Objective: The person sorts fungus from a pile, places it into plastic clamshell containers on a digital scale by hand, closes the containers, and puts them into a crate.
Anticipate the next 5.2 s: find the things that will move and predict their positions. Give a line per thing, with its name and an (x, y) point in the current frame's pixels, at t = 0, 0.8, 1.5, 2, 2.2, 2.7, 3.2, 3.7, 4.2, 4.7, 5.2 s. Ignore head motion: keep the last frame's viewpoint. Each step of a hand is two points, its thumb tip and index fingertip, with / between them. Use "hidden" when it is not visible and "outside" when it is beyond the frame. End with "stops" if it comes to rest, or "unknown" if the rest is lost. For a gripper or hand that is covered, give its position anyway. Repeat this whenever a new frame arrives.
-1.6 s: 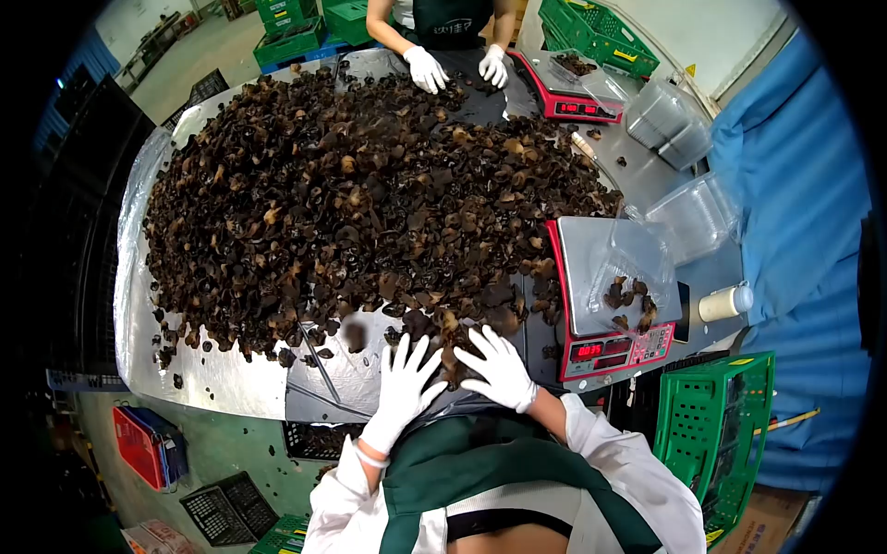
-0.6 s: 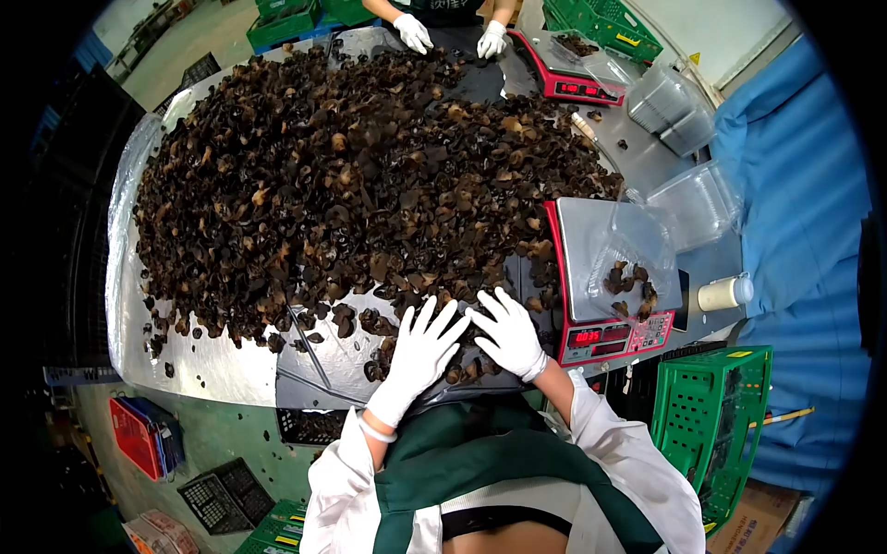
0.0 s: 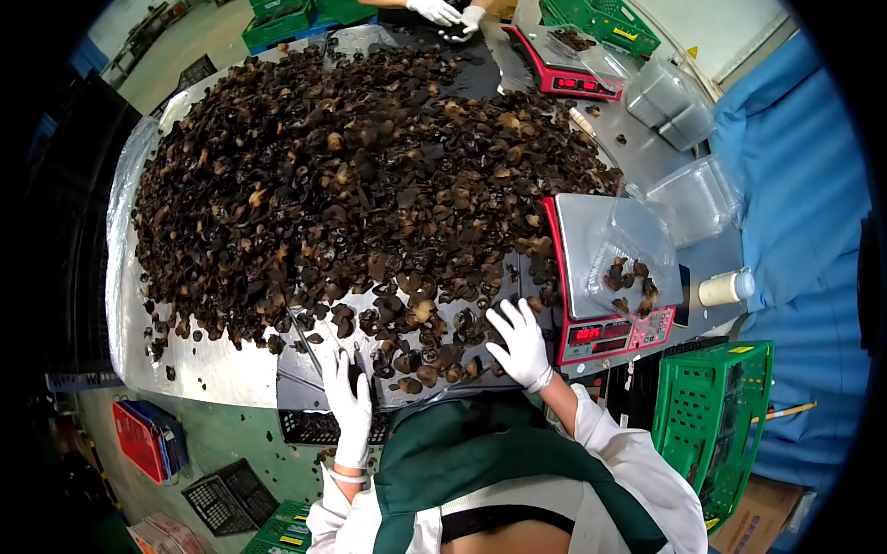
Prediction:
large handful of dark fungus: hidden (436, 364) (411, 330) (419, 324) (436, 317) (489, 308) (639, 271) (627, 278) stops
few pieces of dark fungus: hidden hidden hidden hidden hidden hidden hidden hidden hidden (509, 333) (493, 349)
left hand: (361, 376)/(343, 354) (434, 397)/(415, 354) (417, 377)/(416, 352) (379, 329)/(390, 319) (380, 314)/(399, 299) (438, 291)/(457, 279) (633, 251)/(632, 242) (569, 272)/(563, 263) (417, 370)/(415, 369) (462, 373)/(457, 356) (402, 352)/(415, 341)
right hand: (488, 347)/(489, 312) (462, 394)/(455, 350) (433, 356)/(420, 340) (441, 309)/(435, 299) (474, 292)/(453, 280) (538, 289)/(500, 269) (695, 261)/(678, 249) (709, 279)/(697, 272) (564, 351)/(561, 337) (502, 340)/(496, 328) (479, 354)/(489, 346)

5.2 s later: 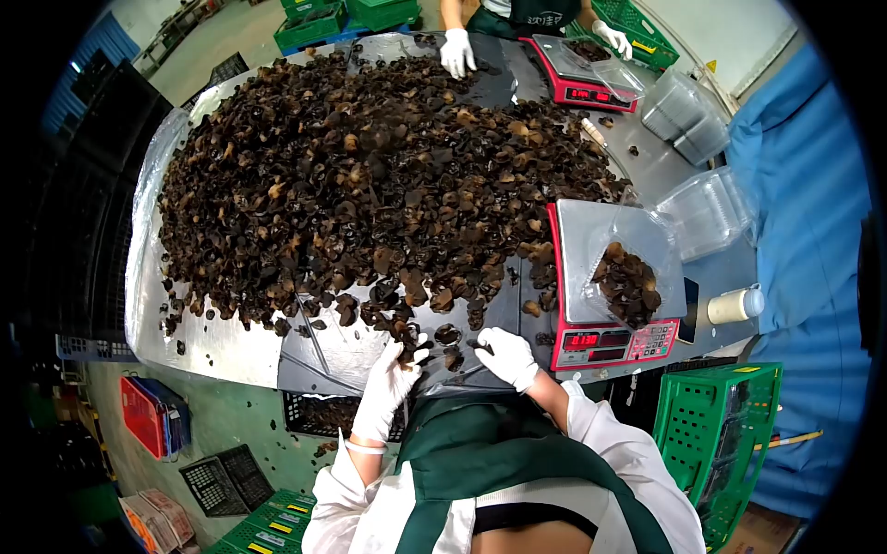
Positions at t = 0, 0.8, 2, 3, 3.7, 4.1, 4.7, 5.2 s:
clear plastic clamshell container: (631, 267) (631, 267) (631, 267) (631, 267) (634, 271) (615, 292) (621, 344) (782, 438)
large handful of dark fungus: (626, 284) (626, 284) (626, 284) (626, 284) (626, 284) (616, 294) (623, 344) (780, 439)
few pieces of dark fungus: (488, 349) (600, 292) hidden hidden hidden hidden hidden hidden
small clump of dark fungus: hidden (470, 347) (465, 344) (618, 275) (600, 286) hidden hidden hidden
left hand: (397, 342)/(411, 333) (343, 412)/(339, 393) (466, 361)/(444, 324) (608, 253)/(612, 254) (585, 287)/(584, 273) (588, 316)/(582, 311) (590, 299)/(596, 289) (639, 331)/(645, 314)
right hand: (474, 352)/(484, 346) (599, 289)/(591, 267) (686, 326)/(687, 316) (686, 355)/(694, 344) (695, 273)/(694, 256) (655, 332)/(647, 335) (663, 362)/(697, 323) (786, 443)/(801, 442)

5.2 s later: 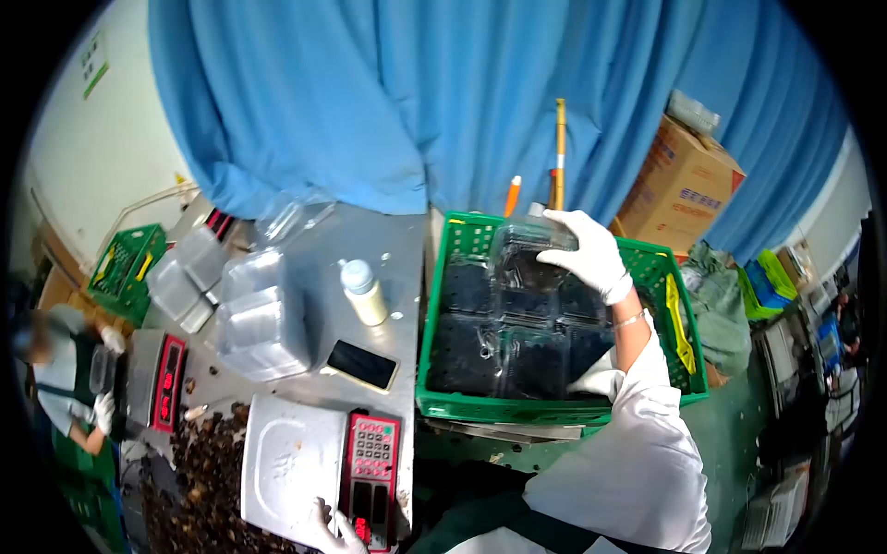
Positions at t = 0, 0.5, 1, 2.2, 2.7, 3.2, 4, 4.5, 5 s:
clear plastic clamshell container: (534, 255) (644, 304) hidden hidden hidden hidden hidden hidden hidden
clear plastic clamshell container: hidden hidden hidden (290, 483) (279, 501) stops
large handful of dark fungus: (534, 260) (643, 310) hidden hidden hidden hidden hidden hidden hidden
left hand: (337, 516)/(322, 503) (347, 499)/(337, 492) (356, 531)/(347, 521) outside outside outside outside outside outside
right hand: (541, 257)/(550, 215) (644, 286)/(652, 270) (405, 244)/(405, 241) (338, 521)/(313, 509) outside outside outside outside outside

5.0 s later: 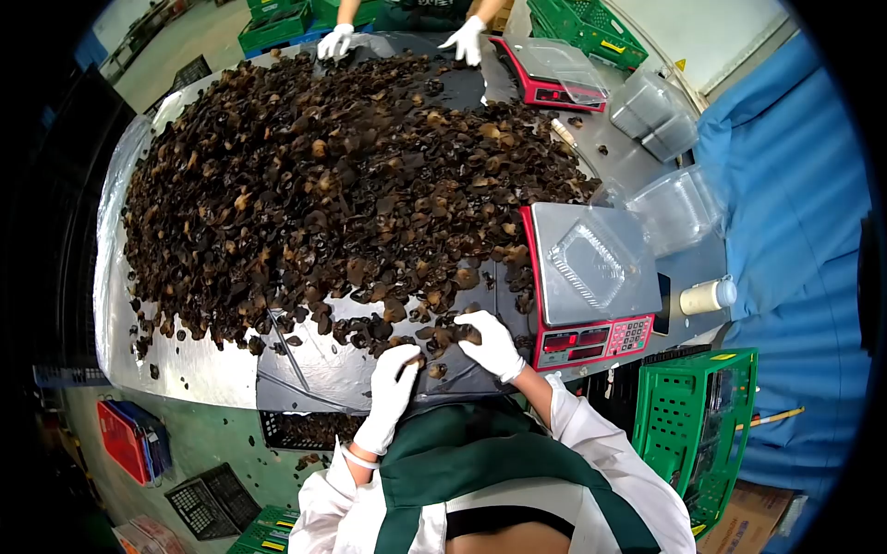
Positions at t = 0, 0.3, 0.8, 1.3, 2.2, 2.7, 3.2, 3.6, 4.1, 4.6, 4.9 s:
handful of brown fungus: (437, 342) (468, 323) (610, 268) (605, 275) (605, 275) (605, 275) (605, 275) (605, 275) (605, 275) (605, 275) hidden
handful of dark fungus: hidden hidden hidden hidden hidden (416, 343) (455, 322) (471, 326) (487, 325) (628, 267) (618, 263)
handful of dark fungus: hidden hidden hidden hidden hidden hidden (394, 343) (402, 358) (395, 348) (552, 251) (587, 253)
left hand: (413, 364)/(414, 353) (411, 318)/(429, 306) (595, 258)/(595, 239) (391, 335)/(371, 304) (390, 374)/(357, 352) (397, 388)/(386, 359) (392, 377)/(393, 361) (397, 381)/(387, 358) (388, 351)/(385, 341) (539, 233)/(558, 231) (582, 241)/(578, 230)
right hand: (463, 345)/(457, 318) (512, 307)/(488, 303) (623, 275)/(631, 252) (473, 309)/(467, 293) (425, 345)/(429, 305) (406, 362)/(394, 328) (457, 301)/(437, 296) (488, 300)/(462, 293) (516, 293)/(481, 286) (666, 254)/(641, 239) (665, 252)/(637, 247)

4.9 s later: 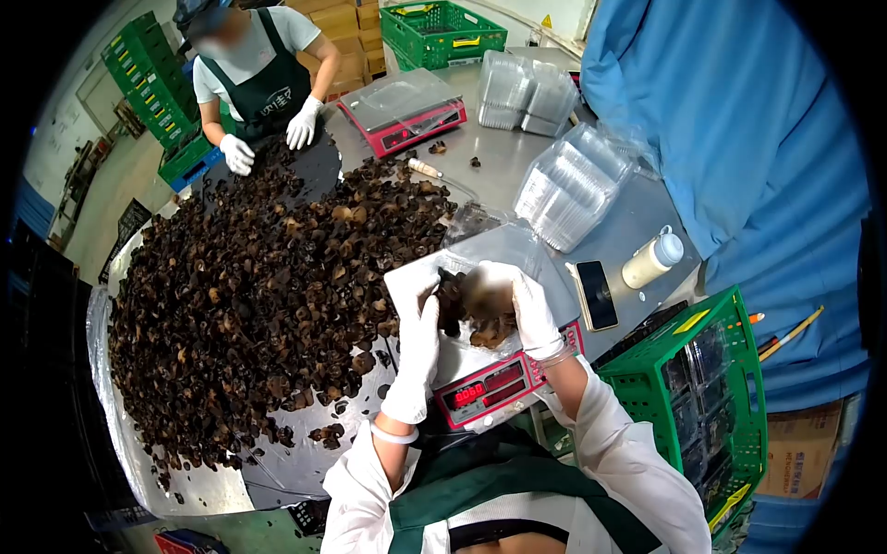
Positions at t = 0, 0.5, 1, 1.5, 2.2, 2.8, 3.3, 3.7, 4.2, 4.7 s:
handful of dark fungus: (485, 301) (464, 307) stops
small handful of brown fungus: hidden hidden hidden hidden (321, 416) (321, 416) (335, 419) (321, 434) (299, 450) (316, 428)
left hand: (430, 298)/(430, 284) (265, 454)/(264, 445) (317, 441)/(314, 433) (349, 454)/(344, 444) (306, 510)/(297, 504) (313, 462)/(314, 454) (328, 420)/(327, 414) (297, 433)/(311, 424) (268, 461)/(278, 453) (271, 433)/(297, 415)
right hand: (518, 274)/(488, 281) (487, 316)/(477, 312) (329, 433)/(323, 424) (282, 484)/(265, 462) (363, 396)/(360, 391) (373, 391)/(367, 372) (375, 416)/(362, 402) (367, 391)/(351, 400) (351, 431)/(340, 420) (384, 375)/(358, 372)

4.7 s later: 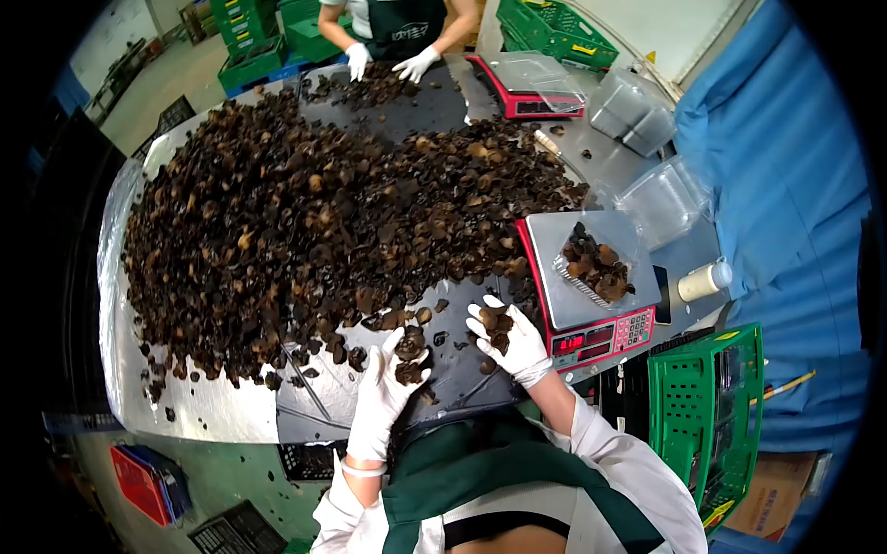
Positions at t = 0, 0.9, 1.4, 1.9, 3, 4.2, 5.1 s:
clear plastic clamshell container: (599, 258) (611, 252) (601, 262) (600, 274) (651, 284) hidden hidden
clear plastic clamshell container: hidden hidden hidden hidden hidden (659, 202) (598, 270)
handful of dark fungus: (596, 263) (605, 265) (593, 272) (595, 290) (646, 285) hidden hidden
small handful of brown fungus: (453, 342) (648, 253) hidden hidden hidden hidden hidden
left hand: (371, 346)/(401, 331) (580, 229)/(577, 226) (593, 261)/(599, 238) (580, 283)/(580, 263) (602, 317)/(600, 300) (469, 405)/(464, 395) (429, 395)/(424, 375)
right hand: (515, 305)/(486, 298) (680, 253)/(656, 248) (630, 274)/(627, 258) (642, 271)/(641, 258) (722, 325)/(719, 324) (666, 208)/(673, 211) (491, 371)/(471, 338)

